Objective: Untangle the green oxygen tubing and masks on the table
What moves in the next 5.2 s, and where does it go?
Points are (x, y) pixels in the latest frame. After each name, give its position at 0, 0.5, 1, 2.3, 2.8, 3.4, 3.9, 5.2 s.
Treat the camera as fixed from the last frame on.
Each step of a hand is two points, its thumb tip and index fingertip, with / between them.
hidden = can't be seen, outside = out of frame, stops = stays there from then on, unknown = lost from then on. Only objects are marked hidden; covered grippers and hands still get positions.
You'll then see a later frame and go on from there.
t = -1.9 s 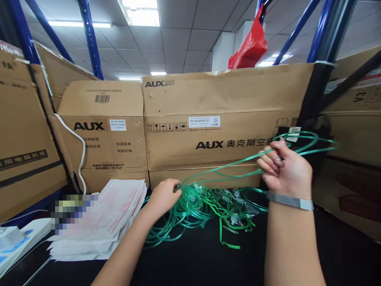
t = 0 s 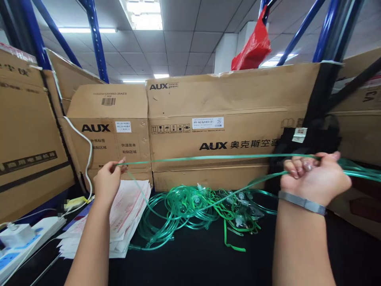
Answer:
green oxygen tubing: (217, 159) (217, 194) (194, 175) (184, 184) (186, 192) (176, 201) (178, 190) (162, 183)
left hand: (123, 161)/(125, 166) (97, 161)/(113, 173) (175, 176)/(183, 173) (156, 155)/(160, 165) (167, 160)/(172, 164) (173, 168)/(172, 178) (149, 154)/(155, 163) (129, 156)/(137, 165)
right hand: (328, 152)/(318, 156) (350, 171)/(348, 171) (195, 167)/(200, 179) (213, 149)/(209, 150) (203, 152)/(201, 161) (187, 168)/(181, 169) (201, 153)/(198, 155) (178, 165)/(191, 168)

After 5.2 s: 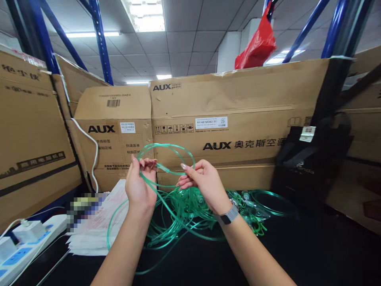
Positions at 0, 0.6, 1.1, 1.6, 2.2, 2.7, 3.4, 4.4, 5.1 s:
green oxygen tubing: (167, 183) (160, 186) (158, 185) (165, 188) (137, 187) (141, 202) (163, 205) (168, 194) (176, 188)
left hand: (134, 156)/(142, 165) (135, 155)/(145, 161) (120, 151)/(133, 154) (137, 151)/(148, 155) (53, 149)/(78, 154) (78, 147)/(84, 155) (120, 163)/(120, 165) (143, 156)/(147, 156) (101, 149)/(108, 148)
right hand: (182, 165)/(195, 168) (172, 180)/(181, 177) (189, 186)/(184, 183) (196, 178)/(186, 167) (198, 174)/(203, 183) (197, 177)/(201, 180) (207, 179)/(203, 164) (176, 184)/(176, 195) (237, 150)/(226, 153)

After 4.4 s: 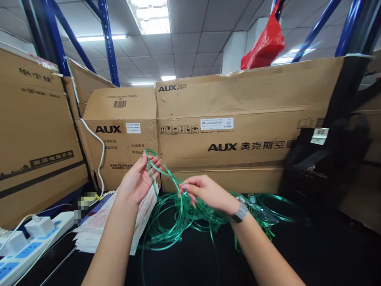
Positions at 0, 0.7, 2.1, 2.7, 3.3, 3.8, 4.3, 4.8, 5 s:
green oxygen tubing: (173, 195) (181, 189) (181, 188) (184, 184) (180, 183) (164, 174) (159, 171) (168, 190) (181, 204)
left hand: (148, 156)/(153, 156) (108, 149)/(115, 148) (129, 150)/(139, 147) (149, 159)/(155, 164) (182, 172)/(188, 178) (158, 154)/(159, 157) (103, 142)/(112, 149) (131, 159)/(134, 156) (157, 166)/(158, 168)
right hand: (181, 186)/(181, 196) (244, 152)/(232, 154) (209, 184)/(201, 185) (188, 181)/(195, 193) (198, 166)/(193, 154) (170, 189)/(170, 179) (188, 176)/(186, 184) (192, 168)/(186, 172) (199, 168)/(196, 166)

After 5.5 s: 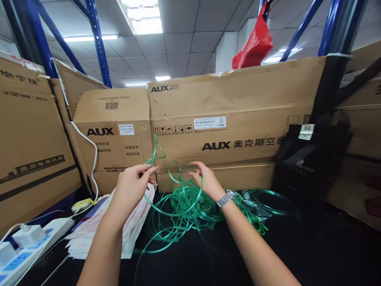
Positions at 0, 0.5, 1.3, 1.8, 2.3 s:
green oxygen tubing: (177, 207) (178, 207) (191, 206) (187, 197) (184, 199)
left hand: (157, 168)/(158, 171) (157, 166)/(157, 172) (186, 176)/(191, 180) (167, 163)/(172, 162) (172, 164)/(174, 162)
right hand: (189, 173)/(189, 167) (190, 174)/(190, 175) (211, 151)/(197, 155) (180, 175)/(185, 164) (170, 182)/(173, 184)

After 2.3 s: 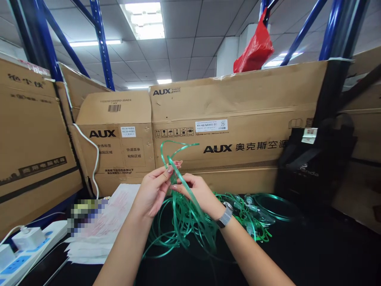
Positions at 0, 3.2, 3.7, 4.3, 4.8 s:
green oxygen tubing: (186, 203) (175, 182) (182, 184) (184, 176) (183, 156)
left hand: (173, 167)/(175, 164) (151, 173)/(159, 169) (161, 177)/(170, 179) (162, 159)/(168, 173) (147, 151)/(150, 162)

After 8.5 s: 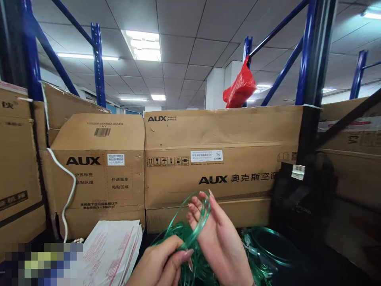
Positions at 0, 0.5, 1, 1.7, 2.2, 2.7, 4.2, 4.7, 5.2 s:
green oxygen tubing: (189, 232) (197, 240) (183, 247) (176, 252) (172, 248) (170, 257) (183, 231) (156, 238) (131, 230)
right hand: (211, 193)/(205, 194) (224, 189)/(215, 186) (204, 202)/(203, 211) (186, 216)/(183, 237) (198, 201)/(192, 207) (183, 227)/(181, 198) (220, 193)/(223, 201) (187, 267)/(175, 234) (160, 264)/(154, 268)

